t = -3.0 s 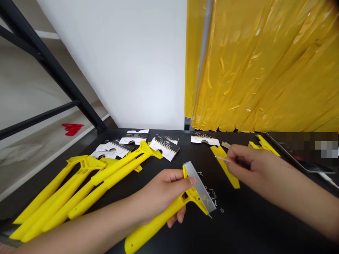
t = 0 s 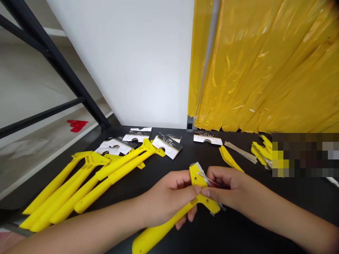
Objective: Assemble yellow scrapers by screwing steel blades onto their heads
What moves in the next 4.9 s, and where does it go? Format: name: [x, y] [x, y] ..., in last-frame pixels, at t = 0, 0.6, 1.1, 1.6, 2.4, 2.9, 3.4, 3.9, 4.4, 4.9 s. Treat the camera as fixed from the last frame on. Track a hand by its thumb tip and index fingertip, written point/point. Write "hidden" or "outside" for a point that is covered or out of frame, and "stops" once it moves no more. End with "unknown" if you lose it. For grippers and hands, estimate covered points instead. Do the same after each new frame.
yellow scraper with steel blade: [179, 214] [193, 181] [180, 180] [176, 200] [171, 190] [172, 190] [172, 191] [174, 192] [174, 194] [174, 196]
small screwdriver with red and black handle: [216, 185] [234, 186] [230, 175] [227, 178] [217, 189] [217, 189] [218, 188] [223, 179] [230, 166] [228, 168]
left hand: [209, 187]/[206, 194] [193, 188]/[195, 191] [192, 182]/[192, 160] [199, 169]/[199, 181] [188, 157]/[189, 175] [189, 156]/[190, 175] [189, 157]/[192, 175] [189, 159]/[192, 176] [190, 159]/[192, 175] [193, 162]/[193, 172]
right hand: [195, 193]/[213, 195] [207, 184]/[225, 204] [203, 178]/[217, 193] [208, 172]/[217, 190] [218, 184]/[206, 184] [216, 182]/[209, 182] [217, 182]/[213, 185] [207, 170]/[213, 176] [211, 168]/[209, 174] [209, 171]/[208, 179]

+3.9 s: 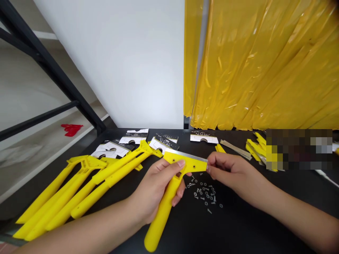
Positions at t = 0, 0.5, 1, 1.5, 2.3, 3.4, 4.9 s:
small screwdriver with red and black handle: [218, 177] [224, 163] [222, 165] [224, 161] [231, 149] [234, 166] [234, 165]
left hand: [185, 158]/[188, 175] [185, 159]/[188, 174] [188, 162]/[189, 172] [192, 166]/[182, 182] [190, 163]/[182, 179] stops
right hand: [203, 169]/[209, 175] [206, 166]/[205, 173] [204, 170]/[204, 177] [207, 163]/[204, 165] [225, 143]/[230, 150] [214, 163]/[222, 172] [216, 161]/[222, 170]

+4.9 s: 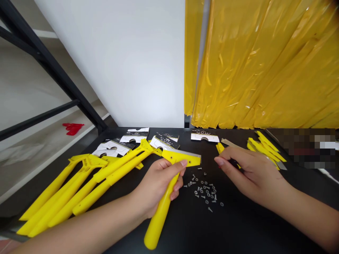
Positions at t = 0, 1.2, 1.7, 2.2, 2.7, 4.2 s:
yellow scraper with steel blade: [168, 192] [168, 192] [169, 199] [171, 204] [170, 203] [170, 200]
small screwdriver with red and black handle: [235, 164] [235, 164] [244, 178] [236, 190] [225, 182] [222, 178]
small silver screw: hidden hidden [207, 173] [199, 181] [197, 179] [196, 176]
left hand: [192, 162]/[182, 175] [191, 161]/[182, 176] [195, 170]/[184, 181] [200, 178]/[186, 187] [198, 177]/[186, 185] [195, 174]/[186, 181]
right hand: [217, 159]/[223, 168] [217, 160]/[228, 170] [243, 170]/[244, 183] [239, 198]/[241, 207] [231, 188]/[224, 191] [217, 182]/[230, 191]

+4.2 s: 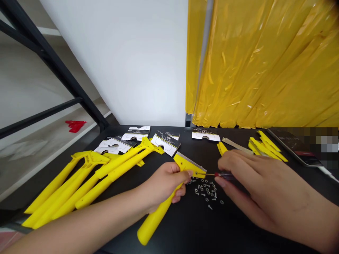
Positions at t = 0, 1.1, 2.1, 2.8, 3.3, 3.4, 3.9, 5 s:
yellow scraper with steel blade: [170, 197] [170, 197] [171, 197] [170, 197] [170, 197] [170, 197] [171, 193] [171, 185]
small screwdriver with red and black handle: [222, 176] [220, 177] [224, 175] [223, 174] [223, 174] [223, 174] [229, 171] hidden
left hand: [196, 172]/[187, 179] [194, 171]/[186, 178] [196, 172]/[188, 179] [196, 173]/[188, 179] [195, 172]/[187, 179] [195, 172]/[187, 179] [198, 170]/[188, 177] [189, 157]/[186, 161]
right hand: [218, 179]/[230, 188] [220, 179]/[228, 189] [218, 177]/[225, 181] [222, 173]/[229, 182] [219, 174]/[230, 181] [219, 175]/[227, 181] [222, 177]/[227, 176] [217, 176]/[216, 181]

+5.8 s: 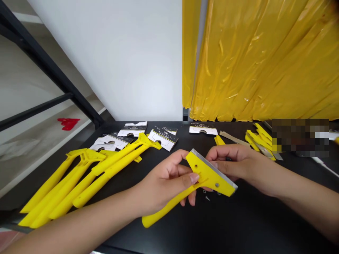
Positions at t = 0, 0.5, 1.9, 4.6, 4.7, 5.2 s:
yellow scraper with steel blade: [183, 193] [181, 188] [182, 189] [169, 171] stops
small screwdriver with red and black handle: hidden hidden hidden hidden [230, 137] [224, 146]
left hand: [203, 173]/[200, 168] [200, 167]/[198, 158] [202, 172]/[196, 160] [184, 146]/[177, 151] [182, 144]/[176, 149] [182, 144]/[175, 150]
right hand: [206, 162]/[208, 172] [211, 159]/[198, 161] [212, 162]/[197, 162] unknown

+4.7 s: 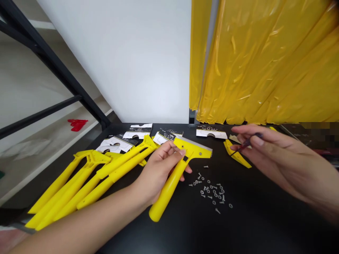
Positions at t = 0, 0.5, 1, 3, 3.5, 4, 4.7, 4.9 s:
yellow scraper with steel blade: [175, 177] [174, 177] [174, 178] [182, 202] [178, 192] [176, 188] [173, 184] [171, 184]
small screwdriver with red and black handle: [246, 144] [237, 152] [232, 151] [244, 178] [232, 169] [230, 168] [227, 164] [224, 164]
small silver screw: [206, 167] [206, 167] [204, 166] [200, 169] [193, 160] [191, 157] [189, 154] [187, 152]
left hand: [190, 149]/[182, 154] [190, 149]/[182, 155] [190, 149]/[183, 156] [208, 173]/[196, 173] [201, 164]/[190, 166] [199, 161]/[187, 162] [197, 159]/[186, 160] [194, 158]/[183, 159]
right hand: [247, 136]/[235, 131] [233, 148]/[233, 151] [229, 145]/[229, 150] [241, 180]/[236, 170] [231, 176]/[233, 172] [227, 177]/[243, 184] [223, 172]/[238, 179] [227, 165]/[229, 166]

